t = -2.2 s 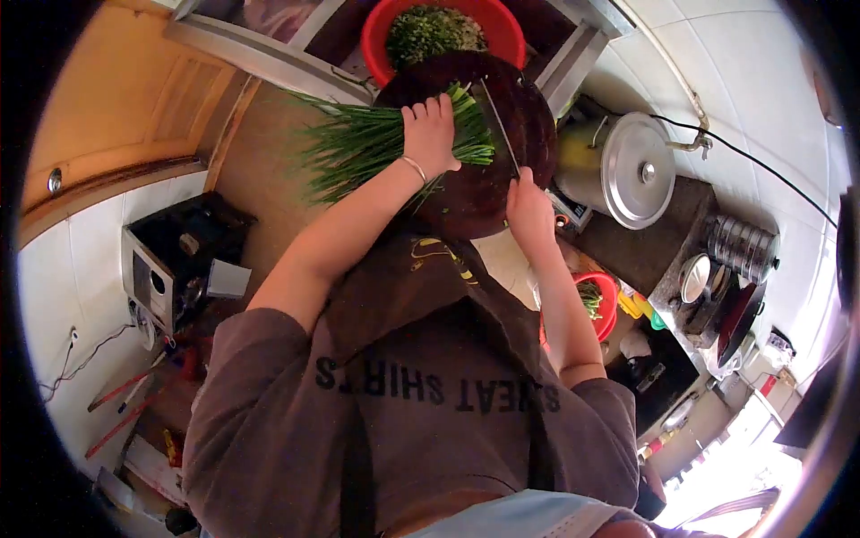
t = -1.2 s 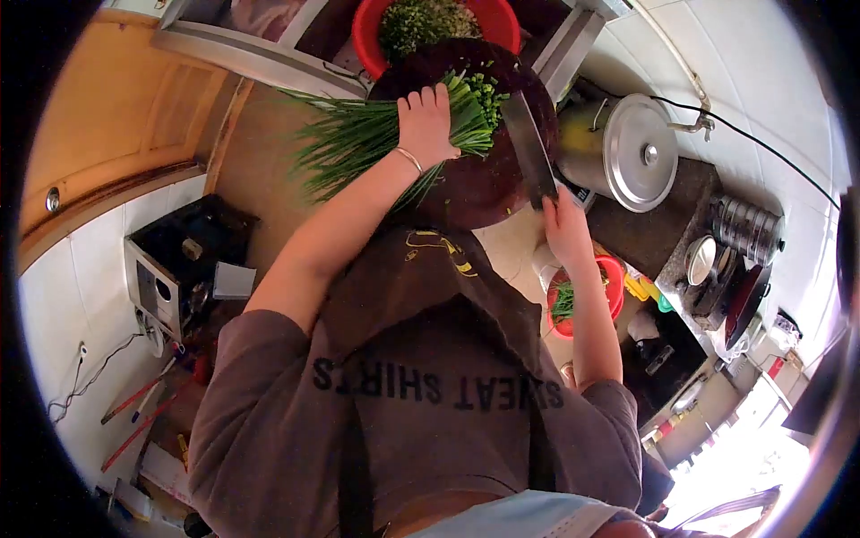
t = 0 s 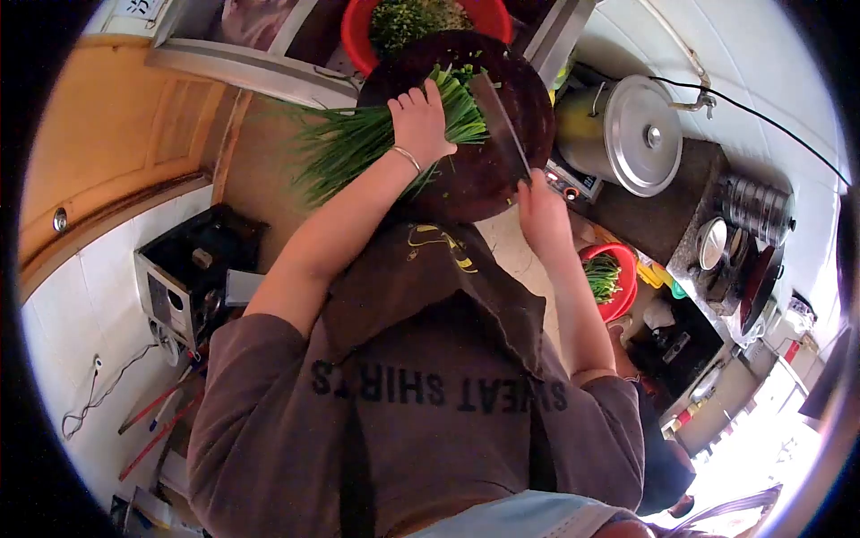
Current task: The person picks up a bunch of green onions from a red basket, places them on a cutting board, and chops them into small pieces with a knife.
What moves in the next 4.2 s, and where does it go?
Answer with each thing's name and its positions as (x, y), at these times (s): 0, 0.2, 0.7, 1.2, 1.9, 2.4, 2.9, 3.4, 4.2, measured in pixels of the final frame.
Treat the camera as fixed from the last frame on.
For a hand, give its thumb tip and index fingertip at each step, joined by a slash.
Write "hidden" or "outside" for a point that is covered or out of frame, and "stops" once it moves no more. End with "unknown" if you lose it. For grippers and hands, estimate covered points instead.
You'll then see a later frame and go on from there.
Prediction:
steel cleaver: (501, 128) (489, 123) (472, 75) (468, 109) (458, 97) (450, 56) (410, 62) (452, 98) (466, 126)
bunch of green onions: (387, 134) (385, 137) (383, 138) (379, 142) (370, 143) (365, 146) (363, 146) (362, 149) (367, 152)
left hand: (449, 148)/(428, 82) (448, 147)/(427, 83) (448, 143)/(426, 82) (444, 146)/(424, 89) (438, 151)/(419, 94) (434, 152)/(412, 93) (437, 154)/(415, 95) (433, 153)/(408, 100) (439, 154)/(408, 104)
right hand: (521, 186)/(529, 183) (503, 178)/(511, 177) (489, 121)/(496, 118) (480, 162)/(490, 159) (485, 144)/(493, 140) (473, 99)/(483, 94) (448, 99)/(451, 91) (489, 142)/(495, 134) (490, 177)/(499, 169)

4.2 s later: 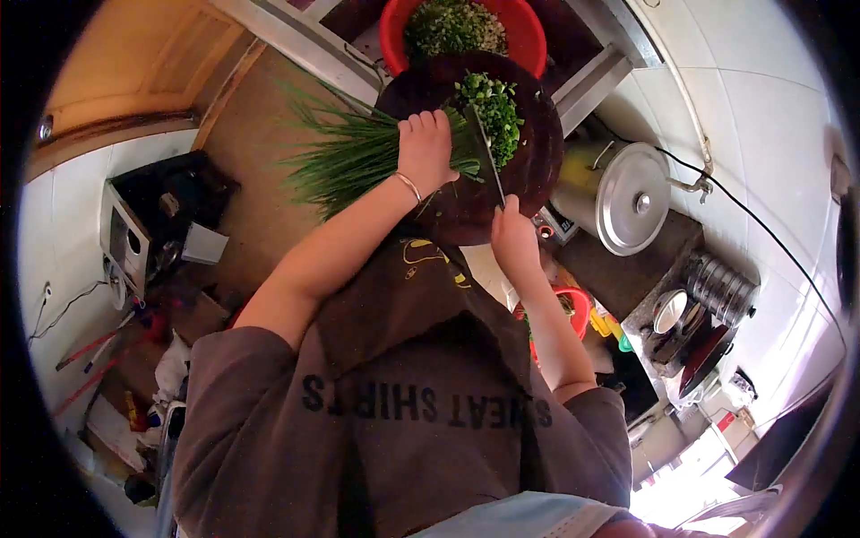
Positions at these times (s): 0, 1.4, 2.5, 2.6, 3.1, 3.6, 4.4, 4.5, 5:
steel cleaver: (486, 156) (465, 95) (485, 138) (471, 160) (463, 102) (448, 109) (420, 84) (432, 71) (433, 108)
bunch of green onions: (380, 152) (373, 158) (371, 158) (368, 157) (371, 157) (361, 160) stops
left hand: (451, 175)/(438, 116) (434, 179)/(432, 114) (433, 182)/(430, 118) (434, 181)/(431, 118) (430, 181)/(434, 121) (425, 183)/(426, 124) (427, 184)/(424, 121) (425, 186)/(419, 120) (424, 184)/(413, 122)
right hand: (496, 212)/(505, 206) (472, 144)/(482, 142) (483, 200)/(493, 198) (473, 213)/(483, 211) (468, 156)/(476, 152) (465, 161)/(474, 153) (450, 129)/(457, 120) (451, 120)/(460, 113) (461, 159)/(467, 148)

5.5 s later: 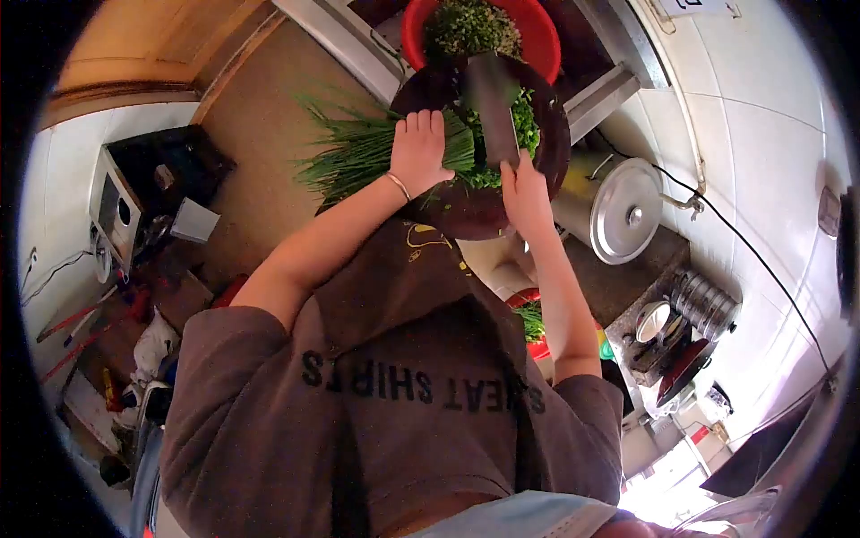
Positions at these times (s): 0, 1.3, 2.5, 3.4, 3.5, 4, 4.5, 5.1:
steel cleaver: (494, 114) (484, 146) (472, 135) (455, 101) (452, 91) (462, 128) (477, 115) (466, 97)
left hand: (447, 171)/(438, 116) (436, 180)/(434, 118) (442, 176)/(446, 120) (438, 176)/(444, 122) (437, 175)/(443, 119) (432, 180)/(436, 120) (435, 179)/(433, 120) (439, 176)/(435, 120)
right hand: (504, 166)/(513, 160) (485, 203)/(495, 200) (468, 189)/(478, 187) (468, 152)/(477, 147) (467, 141)/(477, 136) (479, 177)/(489, 171) (490, 169)/(500, 164) (478, 143)/(486, 137)

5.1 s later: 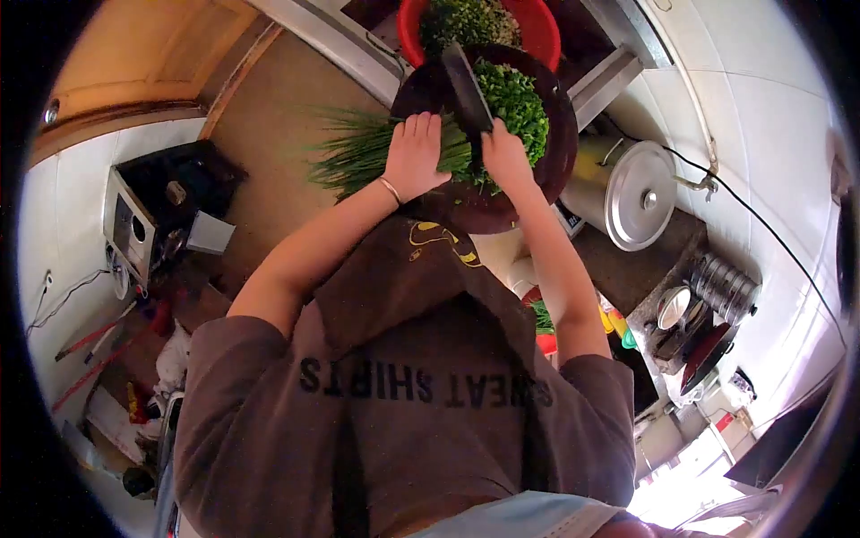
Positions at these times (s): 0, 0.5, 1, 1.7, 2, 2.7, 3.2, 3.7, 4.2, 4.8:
steel cleaver: (468, 90) (477, 141) (488, 121) (480, 107) (469, 144) (473, 121) (469, 88) (436, 95) (478, 102) (461, 135)
left hand: (446, 171)/(437, 116) (452, 165)/(440, 110) (438, 178)/(432, 109) (440, 172)/(432, 116) (439, 172)/(434, 114) (435, 177)/(436, 120) (433, 178)/(433, 116) (430, 176)/(427, 122) (429, 190)/(426, 120) (433, 172)/(427, 117)
right hand: (484, 135)/(491, 128) (486, 192)/(496, 186) (493, 179)/(503, 174) (486, 157)/(496, 157) (471, 197)/(483, 193) (483, 177)/(494, 173) (477, 135)/(486, 131) (458, 145)/(466, 137) (484, 150)/(492, 145) (460, 185)/(471, 183)

